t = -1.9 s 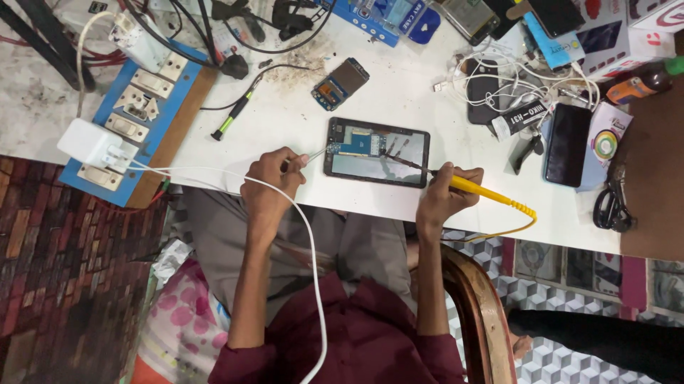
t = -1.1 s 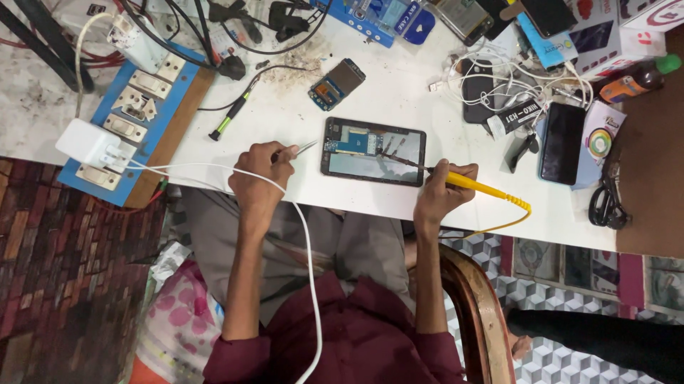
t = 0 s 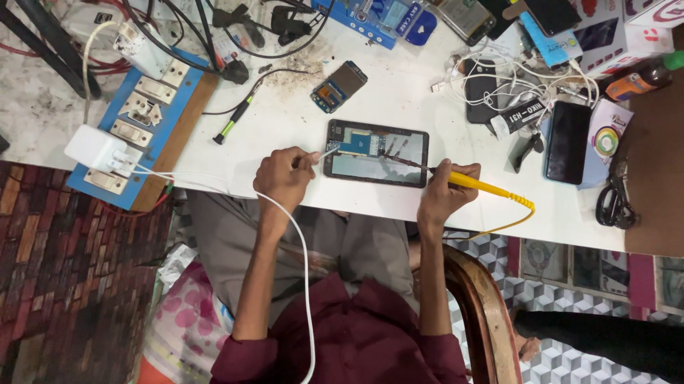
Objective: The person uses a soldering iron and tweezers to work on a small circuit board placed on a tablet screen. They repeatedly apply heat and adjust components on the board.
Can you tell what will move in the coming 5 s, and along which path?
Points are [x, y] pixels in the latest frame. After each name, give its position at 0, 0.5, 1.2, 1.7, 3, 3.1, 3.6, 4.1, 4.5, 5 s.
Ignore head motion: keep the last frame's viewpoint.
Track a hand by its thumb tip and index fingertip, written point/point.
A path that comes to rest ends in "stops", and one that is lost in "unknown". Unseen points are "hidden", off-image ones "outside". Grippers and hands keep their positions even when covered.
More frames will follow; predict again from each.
yellow soldering iron: [462, 180] [460, 179] [460, 178] [461, 178] [463, 181] [462, 180] [463, 181] [458, 183] [458, 166] [441, 179]
metal tweezers: [316, 158] [303, 153] [314, 153] [310, 142] [316, 169] [317, 169] [319, 168] [319, 173] stops
left hand: [316, 156]/[314, 165] [300, 150]/[300, 159] [313, 150]/[312, 161] [310, 143]/[310, 154] [316, 168]/[312, 172] [316, 169]/[312, 174] [314, 169]/[313, 170] [316, 176]/[316, 172] stops
right hand: [447, 158]/[450, 173] [447, 157]/[450, 173] [447, 157]/[452, 174] [446, 157]/[452, 172] [450, 159]/[454, 175] [451, 159]/[455, 175] [453, 159]/[453, 174] [447, 162]/[453, 178] [438, 147]/[448, 168] [425, 146]/[430, 176]

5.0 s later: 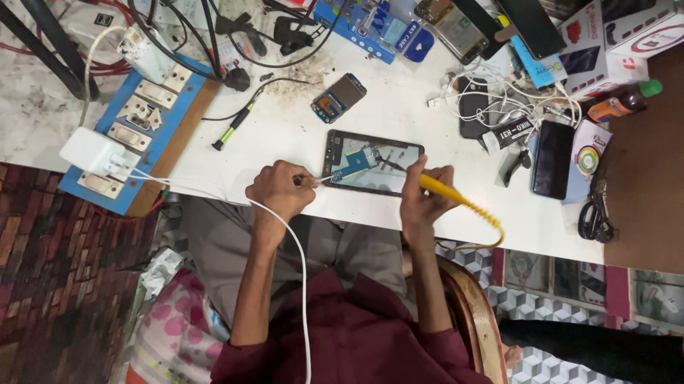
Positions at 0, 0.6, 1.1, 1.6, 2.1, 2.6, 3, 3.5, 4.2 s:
yellow soldering iron: [435, 186] [431, 182] [448, 152] [488, 171] [457, 177] [456, 179] [455, 182] [456, 179] [460, 183]
metal tweezers: [315, 182] [301, 167] [307, 150] [306, 156] [303, 141] [308, 140] [305, 148] [304, 145] [314, 153]
left hand: [312, 184]/[314, 181] [307, 165]/[307, 169] [305, 150]/[312, 153] [306, 158]/[314, 156] [307, 143]/[308, 143] [306, 144]/[307, 146] [299, 151]/[304, 152] [299, 155]/[300, 146] [316, 150]/[316, 137]
right hand: [419, 154]/[424, 183] [420, 159]/[427, 187] [420, 135]/[436, 160] [481, 142]/[474, 164] [452, 153]/[447, 174] [445, 159]/[448, 178] [447, 160]/[451, 180] [450, 157]/[450, 178] [458, 160]/[454, 181]

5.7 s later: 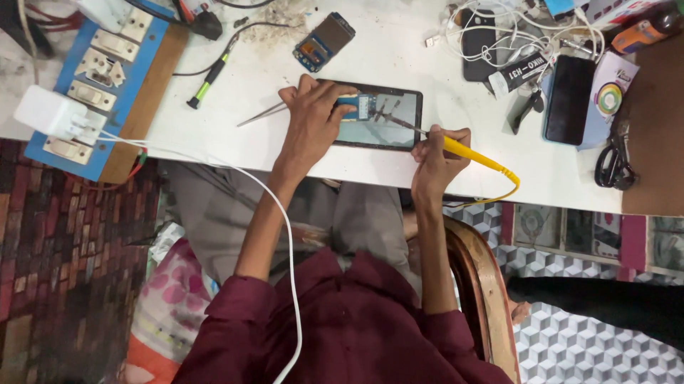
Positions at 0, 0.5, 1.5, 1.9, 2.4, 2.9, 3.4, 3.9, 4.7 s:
small blue circuit board: [353, 108] [353, 110] [344, 112] stops
green and black screwdriver: [211, 77] [211, 77] [211, 77] [218, 79] [200, 107] [279, 98] [289, 97] [284, 101] [278, 100]
left hand: [353, 110]/[355, 93] [355, 112]/[356, 97] [216, 141]/[181, 80] [217, 111]/[193, 99] [199, 101]/[195, 100] [263, 89]/[272, 83] [286, 86]/[290, 78] [285, 95]/[295, 87] [274, 91]/[284, 88]

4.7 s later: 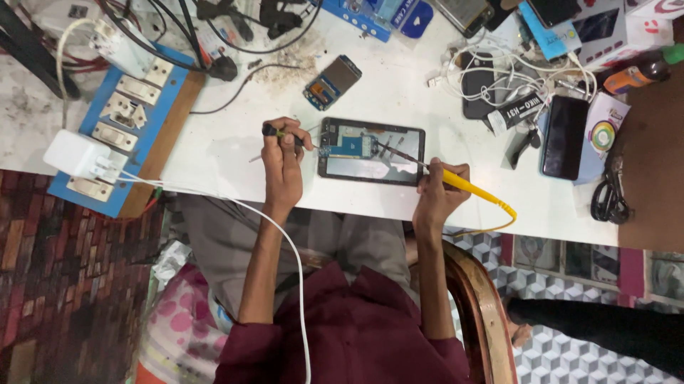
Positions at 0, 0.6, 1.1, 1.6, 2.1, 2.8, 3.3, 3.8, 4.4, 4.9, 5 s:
yellow soldering iron: [450, 178] [451, 180] [451, 182] [457, 179] [463, 178] [452, 176] [452, 178] [449, 182] [446, 145] [463, 167] [458, 170]
left hand: [287, 133]/[295, 127] [288, 134]/[299, 128] [291, 132]/[303, 126] [291, 137]/[302, 132] [296, 138]/[306, 135] stops
right hand: [436, 161]/[444, 172] [439, 160]/[444, 174] [433, 163]/[442, 176] [447, 161]/[447, 168] [460, 162]/[454, 174] [437, 159]/[444, 171] [435, 160]/[443, 174] [433, 162]/[444, 177] [417, 130]/[433, 152] [458, 142]/[456, 161] [451, 147]/[450, 169]

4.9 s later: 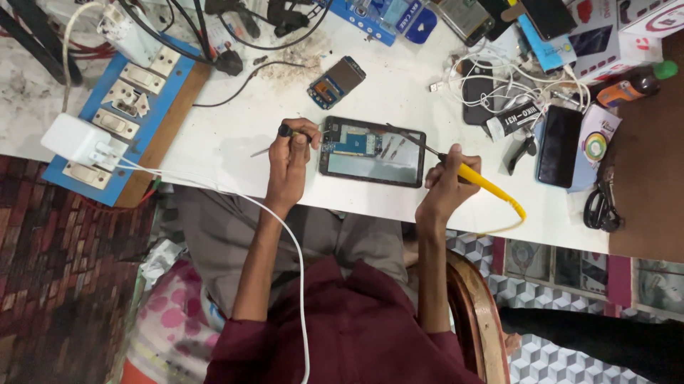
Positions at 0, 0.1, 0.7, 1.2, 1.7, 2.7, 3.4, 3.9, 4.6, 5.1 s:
yellow soldering iron: [463, 170] [457, 173] [444, 181] [456, 194] [456, 194] [453, 191] [450, 168] [421, 136] [422, 127] [416, 125]
green and black screwdriver: [300, 135] [300, 137] [295, 137] [298, 141] [302, 140] [302, 142] [305, 145] [307, 145] [301, 144] [326, 125]
left hand: [302, 134]/[313, 132] [303, 135]/[314, 132] [292, 136]/[306, 133] [296, 137]/[308, 138] [302, 138]/[313, 136] [307, 138]/[318, 138] [309, 141]/[318, 143] [309, 140]/[318, 142] [275, 168]/[305, 144] [423, 161]/[442, 118]
right hand: [459, 145]/[456, 164] [451, 150]/[449, 171] [430, 159]/[438, 174] [447, 174]/[453, 190] [445, 173]/[451, 187] [440, 170]/[448, 189] [433, 152]/[447, 175] [412, 124]/[420, 145] [409, 114]/[418, 134] [397, 125]/[407, 130]

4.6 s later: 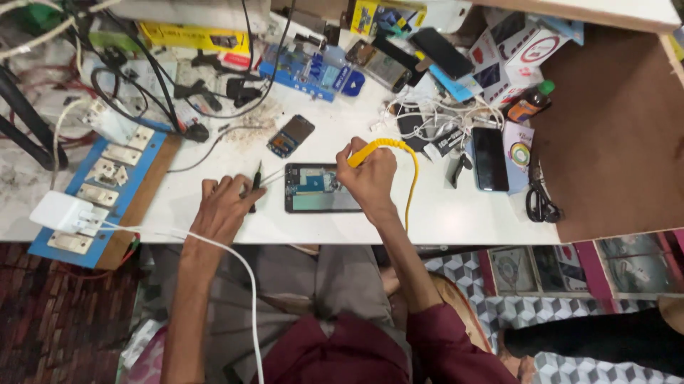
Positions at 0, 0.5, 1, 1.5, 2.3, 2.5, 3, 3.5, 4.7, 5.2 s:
yellow soldering iron: [357, 159] [347, 155] [355, 149] [347, 151] [344, 143] [341, 144] [342, 143] [335, 143] [376, 162] [379, 173]
metal tweezers: [266, 178] [266, 178] [266, 178] [266, 178] [266, 178] [266, 178] [266, 178] [266, 178] [266, 178] [225, 186]
green and black screwdriver: [256, 183] [265, 158] stops
left hand: [237, 210]/[262, 185] [348, 177]/[354, 142] [361, 155]/[356, 149] [353, 154]/[352, 149] [346, 145]/[349, 135] [345, 146]/[349, 137] [346, 146]/[349, 138] [341, 144]/[344, 136] [259, 184]/[250, 162] [233, 219]/[227, 205]
right hand: [344, 149]/[355, 165] [339, 161]/[348, 164] [342, 155]/[351, 163] [496, 193]/[486, 196] [474, 150]/[508, 156] [475, 154]/[508, 159] [475, 152]/[510, 158] [475, 153]/[521, 153] [356, 152]/[358, 166] [359, 163]/[364, 173]

